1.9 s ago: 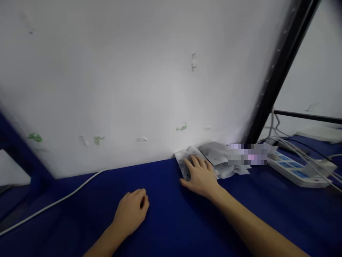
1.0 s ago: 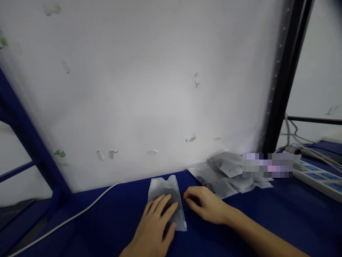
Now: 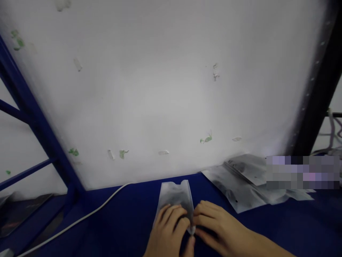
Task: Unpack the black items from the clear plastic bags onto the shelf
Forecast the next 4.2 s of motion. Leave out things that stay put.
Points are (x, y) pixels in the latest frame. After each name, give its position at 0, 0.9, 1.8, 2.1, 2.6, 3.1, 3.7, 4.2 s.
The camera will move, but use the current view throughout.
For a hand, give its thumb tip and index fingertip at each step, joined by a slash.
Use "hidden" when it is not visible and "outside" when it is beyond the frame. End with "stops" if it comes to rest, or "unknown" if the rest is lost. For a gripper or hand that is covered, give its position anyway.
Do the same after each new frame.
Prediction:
frosted clear zip bag: (175, 208) (191, 229) (191, 235) (190, 233) (191, 236) (189, 235) (181, 225) (163, 221)
black fabric garment: (176, 211) (188, 229) (189, 236) (195, 232) (197, 233) (196, 231) (199, 212) (197, 199)
left hand: (189, 231)/(193, 225) outside (180, 220)/(180, 205) (179, 220)/(179, 204) (182, 223)/(183, 206) (181, 222)/(180, 205) (176, 217)/(172, 202) (161, 218)/(171, 203)
right hand: (197, 229)/(192, 231) (205, 195)/(204, 199) (199, 210)/(194, 215) (199, 247)/(183, 209) outside/(180, 214) (201, 243)/(183, 216) (207, 221)/(193, 204) (210, 207)/(197, 191)

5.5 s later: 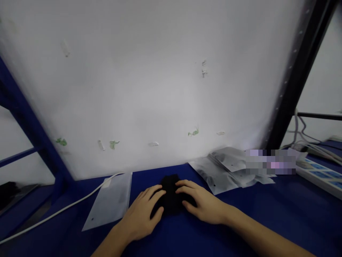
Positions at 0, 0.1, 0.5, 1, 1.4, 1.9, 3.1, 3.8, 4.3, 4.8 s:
black fabric garment: (171, 194) (171, 194) (171, 195) (171, 195) (170, 196) (166, 195) (168, 193) (169, 192) (171, 202) (170, 194)
left hand: (160, 208)/(167, 193) (162, 208)/(166, 192) (160, 204)/(164, 191) (154, 197)/(162, 190) (154, 204)/(163, 187) (140, 194)/(144, 174) (148, 201)/(161, 190) (147, 200)/(155, 196) (146, 198)/(152, 192) (152, 199)/(161, 188)
right hand: (185, 203)/(175, 195) (185, 203)/(175, 195) (186, 199)/(176, 194) (187, 197)/(177, 184) (188, 200)/(181, 189) (190, 203)/(177, 181) (194, 187)/(186, 183) (199, 186)/(188, 177) (196, 200)/(194, 206) (191, 184)/(188, 187)

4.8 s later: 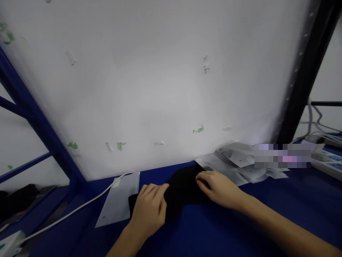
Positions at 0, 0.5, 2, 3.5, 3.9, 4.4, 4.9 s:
black fabric garment: (179, 191) (196, 207) (183, 202) stops
left hand: (162, 197)/(170, 185) (178, 211)/(189, 204) (176, 226)/(179, 232) (154, 199)/(156, 188) (141, 183)/(138, 183) (148, 183)/(147, 175) (163, 197)/(164, 186)
right hand: (199, 181)/(196, 184) (196, 181)/(195, 186) (211, 168)/(206, 168) (196, 201)/(193, 196) (202, 192)/(199, 196) (195, 204)/(192, 199) (240, 164)/(234, 151)

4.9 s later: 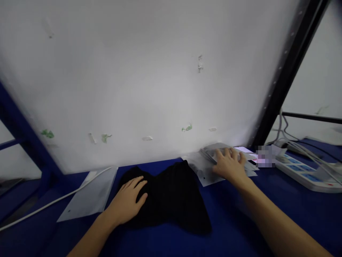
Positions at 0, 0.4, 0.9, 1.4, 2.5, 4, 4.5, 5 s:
black fabric garment: (163, 198) (160, 214) stops
frosted clear zip bag: (222, 153) (221, 151) (180, 163) (166, 179) (172, 223) (188, 211) (183, 216) (161, 193)
black fabric garment: hidden (218, 152) (177, 159) (166, 175) (168, 229) (184, 219) (178, 223) (157, 192)
left hand: (146, 193)/(148, 181) (146, 193)/(148, 182) (153, 196)/(158, 183) (153, 192)/(151, 170) (162, 201)/(163, 201) (156, 195)/(159, 229) (161, 219)/(166, 223) (147, 187)/(155, 183)
right hand: (219, 163)/(216, 151) (226, 149)/(225, 144) (191, 160)/(190, 158) (174, 182)/(169, 169) (171, 191)/(170, 194) (186, 162)/(185, 169) (187, 174)/(186, 176) (186, 164)/(183, 162)

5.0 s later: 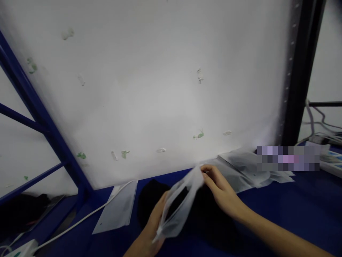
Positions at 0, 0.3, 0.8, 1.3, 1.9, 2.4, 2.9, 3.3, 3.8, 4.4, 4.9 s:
frosted clear zip bag: (180, 203) (171, 192) (181, 196) (180, 196) (161, 184) (120, 201) stops
black fabric garment: (177, 203) (174, 198) (181, 205) (181, 205) (192, 193) (192, 193) (192, 188) (179, 197) (180, 193) (185, 192) (179, 201)
left hand: (167, 198)/(174, 194) (159, 191)/(156, 180) (168, 204)/(162, 185) (168, 206)/(160, 189) (147, 187)/(144, 175) (119, 196)/(118, 190) unknown
right hand: (202, 173)/(200, 171) (197, 191)/(191, 189) (190, 210)/(179, 187) (187, 203)/(178, 195) (196, 191)/(190, 186) (195, 197)/(189, 190) (195, 186)/(190, 180) (188, 205)/(185, 195) (191, 200)/(185, 179) (201, 175)/(202, 171) (189, 221)/(183, 179)

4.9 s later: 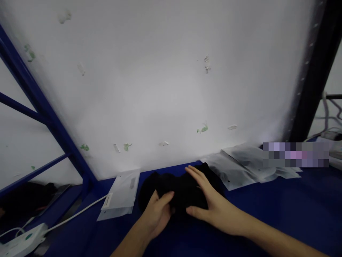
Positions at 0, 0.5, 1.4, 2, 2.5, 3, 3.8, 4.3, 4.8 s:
black fabric garment: (181, 193) (181, 184) (184, 200) (186, 200) (185, 201) (182, 198) (181, 198) (182, 197) (181, 194)
left hand: (174, 192)/(173, 176) (148, 172)/(156, 183) (143, 182)/(146, 182) (148, 177)/(150, 181) (149, 179)/(150, 180) (154, 184)/(154, 179) (148, 188)/(150, 188) (146, 180)/(145, 171) (171, 221)/(172, 193)
right hand: (190, 212)/(185, 172) (209, 175)/(202, 174) (212, 182)/(209, 183) (210, 160)/(209, 164) (207, 165)/(209, 168) (202, 182)/(202, 181) (208, 174)/(204, 173) (210, 173)/(205, 163) (207, 213)/(204, 207)

